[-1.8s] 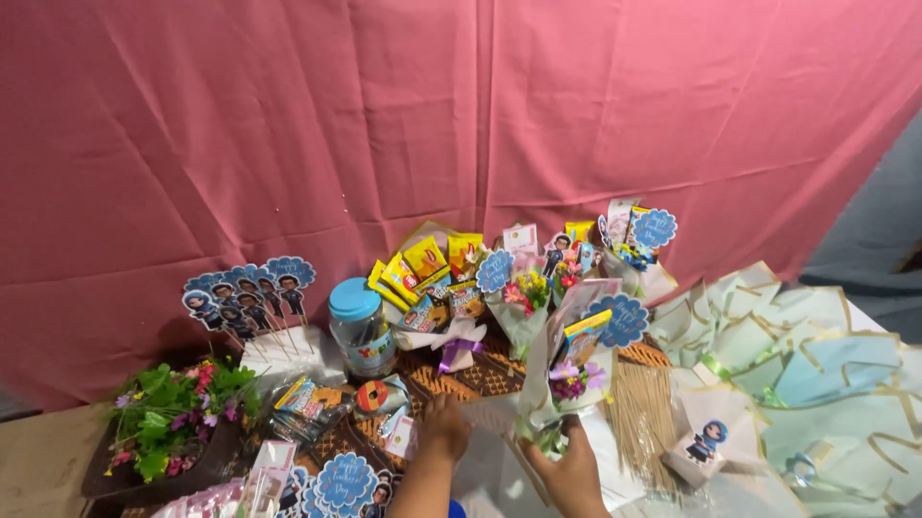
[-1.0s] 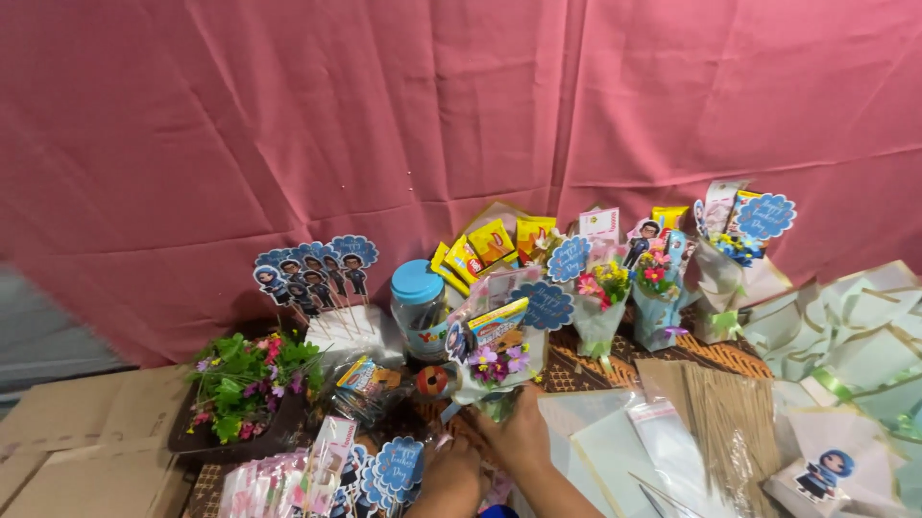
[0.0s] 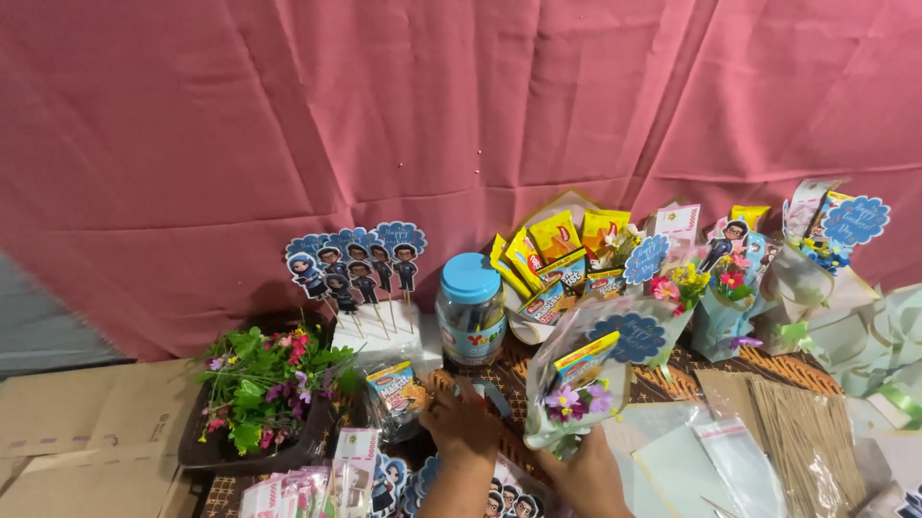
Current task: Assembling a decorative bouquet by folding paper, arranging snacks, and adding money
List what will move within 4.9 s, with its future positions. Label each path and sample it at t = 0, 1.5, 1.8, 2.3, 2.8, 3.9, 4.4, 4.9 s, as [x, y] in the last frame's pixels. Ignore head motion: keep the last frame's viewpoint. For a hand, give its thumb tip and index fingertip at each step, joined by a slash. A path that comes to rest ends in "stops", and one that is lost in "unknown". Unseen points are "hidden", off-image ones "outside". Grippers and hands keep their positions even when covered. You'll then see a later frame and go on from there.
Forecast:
snack bouquet with purple flowers and Malkist packet: [582, 388] [518, 346] [499, 343] [517, 343] [513, 341] [506, 336] [519, 342] [519, 342]
orange and red ribbon spool: [439, 386] hidden hidden hidden hidden hidden hidden outside
left hand: [488, 412]/[458, 376] [520, 405]/[502, 395] [509, 411]/[508, 395] [521, 417]/[513, 399] [520, 410]/[494, 382] [518, 402]/[478, 373] [488, 422]/[419, 395] outside
right hand: [538, 453]/[574, 420] [570, 409]/[551, 368] [570, 387]/[545, 337] [567, 387]/[563, 332] [559, 458]/[548, 405] [565, 468]/[575, 424] outside/[621, 499] outside

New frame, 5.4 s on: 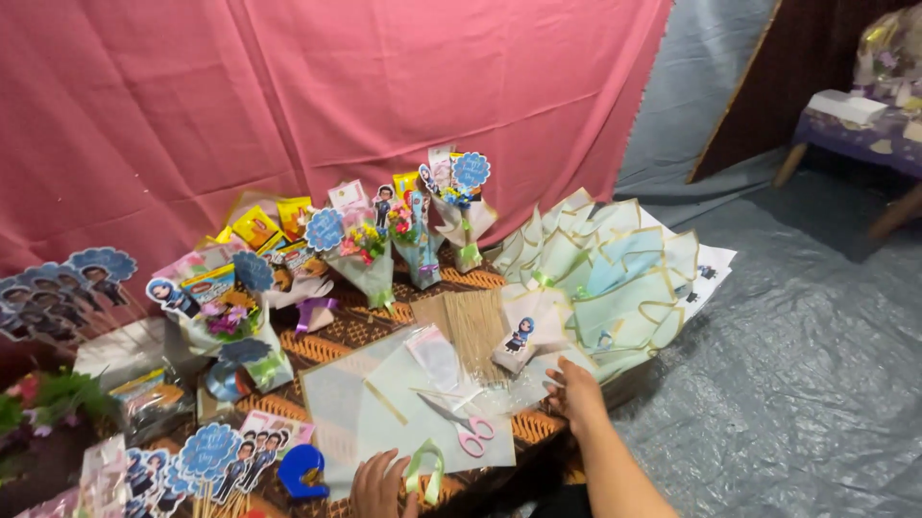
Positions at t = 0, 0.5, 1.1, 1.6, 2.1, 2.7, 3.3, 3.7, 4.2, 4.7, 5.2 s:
pale pink gold-edged paper wrap with cartoon sticker: [529, 321] [537, 318] [412, 404] [344, 462] outside outside [338, 514] outside outside outside outside
right hand: [567, 361]/[557, 366] [530, 338]/[574, 335] [442, 465]/[433, 426] outside/[407, 475] outside outside outside/[366, 517] outside/[390, 503] outside outside outside

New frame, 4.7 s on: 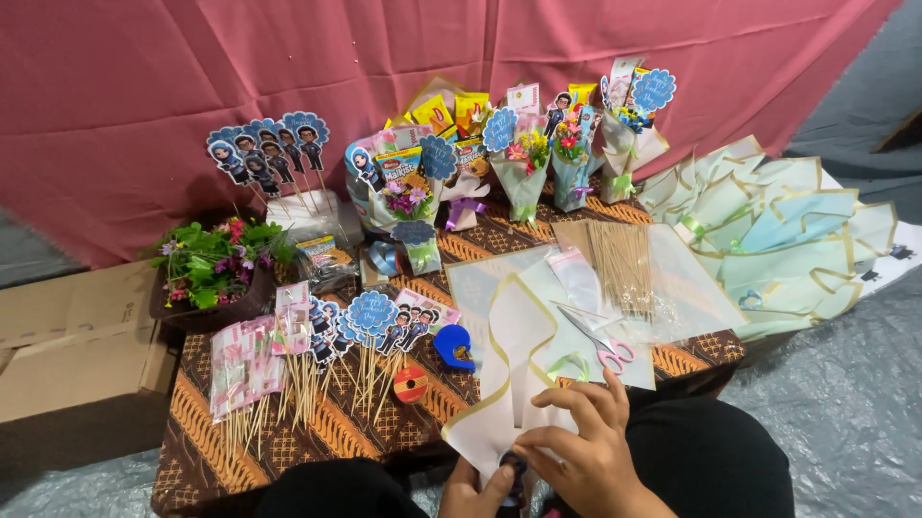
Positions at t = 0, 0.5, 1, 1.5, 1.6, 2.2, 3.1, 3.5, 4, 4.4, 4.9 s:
pale pink gold-edged paper wrap with cartoon sticker: [514, 391] [499, 396] [489, 394] [495, 398] [492, 397] [493, 395] [498, 391] [502, 392] [496, 389] [511, 397] [498, 390]
left hand: [505, 475]/[494, 439] [488, 465]/[490, 443] [484, 462]/[489, 450] [500, 476]/[501, 465] [499, 477]/[499, 457] [483, 468]/[478, 430] [499, 482]/[479, 426] [494, 475]/[487, 437] [497, 487]/[476, 427] [503, 494]/[489, 435] [499, 500]/[496, 456]
right hand: [517, 450]/[528, 447] [506, 471]/[512, 465] [510, 472]/[509, 472] [507, 455]/[514, 454] [506, 458]/[513, 458] [522, 470]/[513, 455] [514, 462]/[518, 456] [523, 456]/[538, 447] [517, 464]/[520, 456] [518, 468]/[519, 466] [501, 452]/[527, 420]

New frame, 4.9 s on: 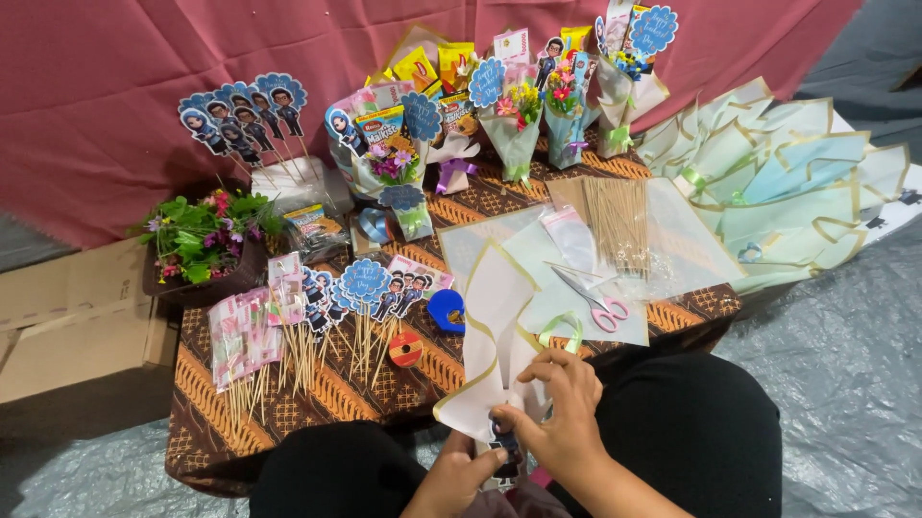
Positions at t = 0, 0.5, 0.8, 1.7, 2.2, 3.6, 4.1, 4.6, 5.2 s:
pale pink gold-edged paper wrap with cartoon sticker: [493, 353] [465, 345] [457, 354] [504, 352] [491, 342] [457, 293] [437, 296] [437, 343] [452, 281]
left hand: [496, 458]/[493, 416] [475, 419]/[484, 406] [489, 437]/[485, 411] [510, 455]/[481, 400] [503, 450]/[479, 401] [468, 345]/[455, 322] [395, 323]/[393, 308] [338, 324]/[319, 299] [490, 348]/[474, 318]
right hand: [495, 414]/[520, 382] [505, 415]/[509, 368] [503, 419]/[541, 360] [512, 418]/[516, 414] [499, 423]/[500, 400] [491, 380]/[488, 335] [492, 348]/[478, 318] [502, 373]/[479, 353] [493, 340]/[501, 315]

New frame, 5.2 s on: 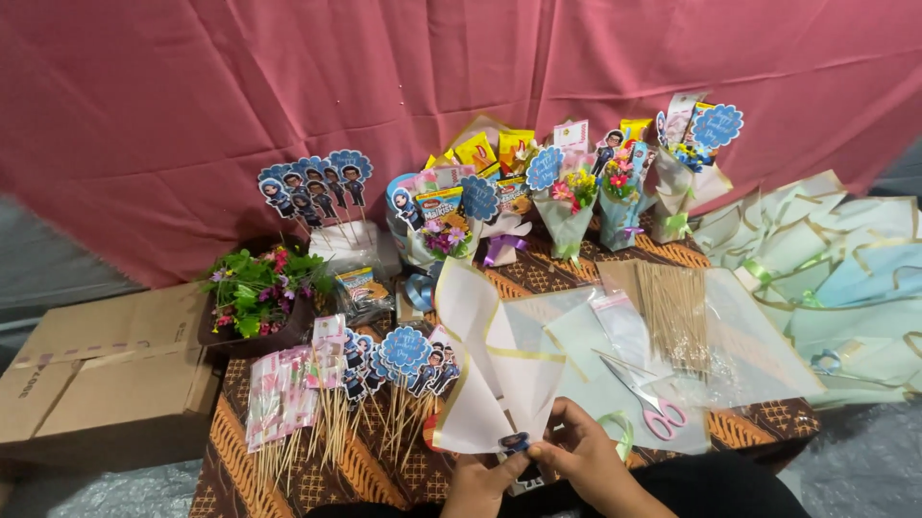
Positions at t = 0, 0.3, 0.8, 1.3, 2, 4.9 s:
pale pink gold-edged paper wrap with cartoon sticker: [493, 374] [505, 380] [514, 385] [516, 373] [520, 373] [414, 349]
left hand: [529, 456]/[512, 415] [529, 469]/[521, 424] [533, 474]/[516, 431] [510, 455]/[494, 425] [509, 456]/[504, 440] [479, 425]/[471, 416]
right hand: [532, 447]/[541, 417] [541, 449]/[538, 435] [629, 381]/[603, 374] [539, 451]/[534, 444] [537, 462]/[538, 441] unknown

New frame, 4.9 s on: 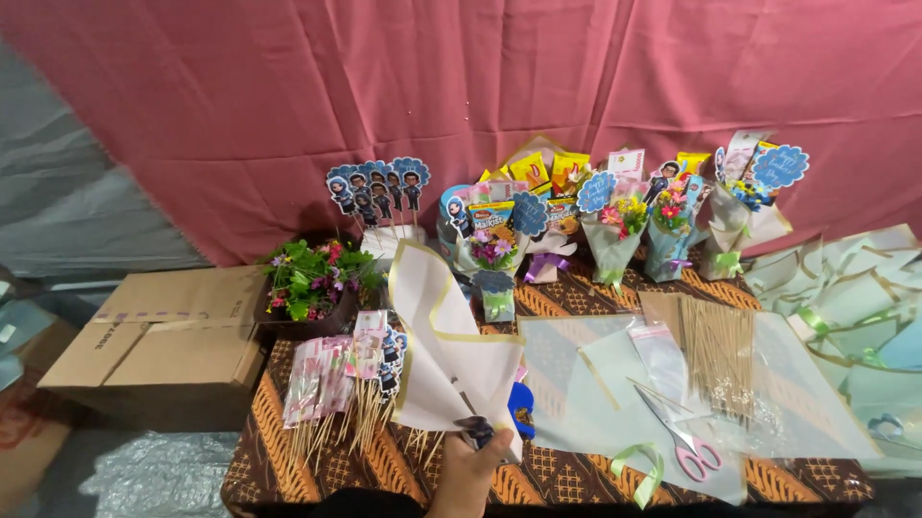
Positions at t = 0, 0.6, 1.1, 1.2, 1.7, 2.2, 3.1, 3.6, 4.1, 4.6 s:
pale pink gold-edged paper wrap with cartoon sticker: [449, 355] [510, 396] [509, 377] [525, 368] [541, 364] [561, 388] [561, 388] [561, 388] [561, 388] [550, 392]
light green ribbon piece: [638, 468] [638, 468] [638, 468] [638, 468] [638, 468] [638, 468] outside [620, 490] [613, 504] [590, 451]
left hand: [507, 437]/[499, 428] [548, 498]/[542, 473] [526, 477]/[527, 437] [528, 467]/[526, 424] [525, 439]/[526, 420] [508, 448]/[511, 434] [595, 495]/[607, 509] [590, 502]/[596, 489] [589, 513]/[589, 492] [568, 458]/[547, 439]

